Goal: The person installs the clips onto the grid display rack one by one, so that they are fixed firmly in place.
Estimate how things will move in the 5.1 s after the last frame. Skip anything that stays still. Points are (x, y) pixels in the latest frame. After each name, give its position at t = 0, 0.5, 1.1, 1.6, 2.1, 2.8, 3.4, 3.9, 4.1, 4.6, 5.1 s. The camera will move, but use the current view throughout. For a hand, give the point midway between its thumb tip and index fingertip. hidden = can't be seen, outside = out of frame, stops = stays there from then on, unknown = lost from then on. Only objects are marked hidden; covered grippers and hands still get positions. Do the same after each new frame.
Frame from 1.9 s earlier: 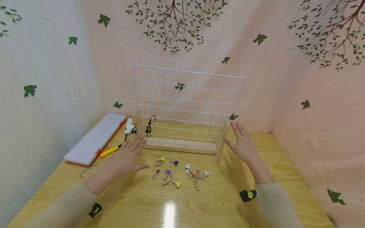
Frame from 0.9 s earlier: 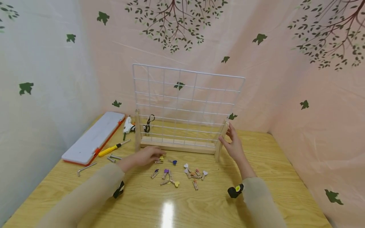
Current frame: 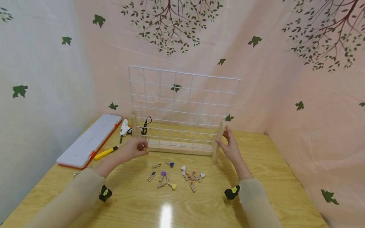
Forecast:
yellow heart wooden clip: (145, 149) (130, 121) (129, 110) stops
navy heart wooden clip: (152, 176) (152, 176) (152, 176) (152, 176) (152, 176) (151, 176) (144, 142) (121, 103) (124, 101) (130, 100) (128, 101)
left hand: (149, 151) (130, 120) (125, 107) (127, 108) (142, 128) (157, 173) (147, 140) (119, 100) (121, 97) (128, 97) (147, 127)

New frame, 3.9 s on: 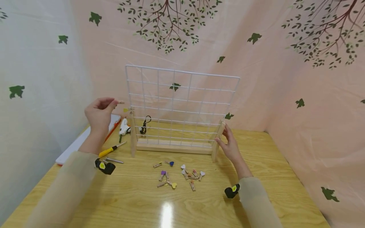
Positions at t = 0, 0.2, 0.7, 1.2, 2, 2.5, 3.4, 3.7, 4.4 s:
navy heart wooden clip: (119, 103) (122, 100) (128, 100) stops
yellow heart wooden clip: (157, 165) (157, 165) (157, 165) (157, 165) (157, 164) (155, 154) (120, 89) (126, 88) (127, 90)
left hand: (117, 99) (118, 97) (126, 96) (146, 127) (163, 163) (157, 153) (118, 85) (123, 84) (138, 109)

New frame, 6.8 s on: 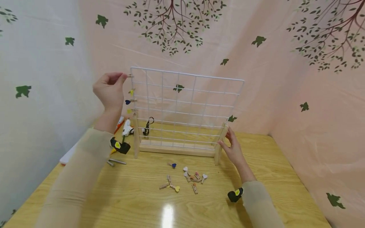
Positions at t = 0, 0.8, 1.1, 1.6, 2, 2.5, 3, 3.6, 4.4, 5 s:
yellow heart wooden clip: (164, 187) (164, 187) (164, 187) (166, 186) (167, 165) (140, 84) (139, 62) (140, 65) stops
left hand: (124, 73) (150, 116) (165, 153) (170, 188) (169, 166) (142, 81) (138, 57) (141, 61) (173, 150) (172, 176)

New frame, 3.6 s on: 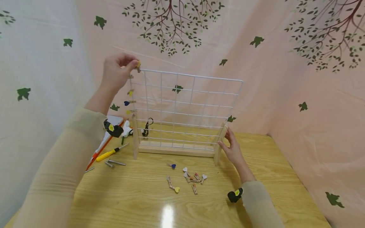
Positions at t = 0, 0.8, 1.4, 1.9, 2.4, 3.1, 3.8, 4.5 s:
gray heart wooden clip: (169, 181) (169, 181) (171, 180) (169, 150) (153, 88) (156, 66) stops
left hand: (139, 61) (172, 150) (171, 177) (169, 149) (155, 84) (157, 61) (168, 88) (177, 162)

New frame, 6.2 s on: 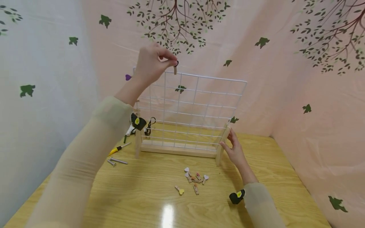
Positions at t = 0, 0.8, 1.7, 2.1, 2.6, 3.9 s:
left hand: (177, 61) (164, 58) (138, 120) (142, 125) stops
right hand: (225, 135) (223, 133) (224, 133) (224, 134) (223, 137) (180, 184)

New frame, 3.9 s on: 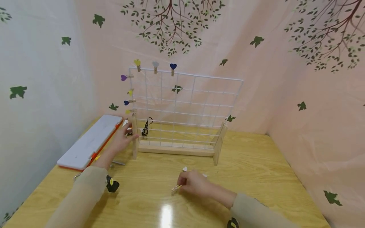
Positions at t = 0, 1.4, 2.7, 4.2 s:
yellow heart wooden clip: (177, 187) (187, 69) stops
white heart wooden clip: (185, 169) (185, 169) (185, 169) (207, 75)
right hand: (180, 187) (185, 65) (186, 167) (207, 70)

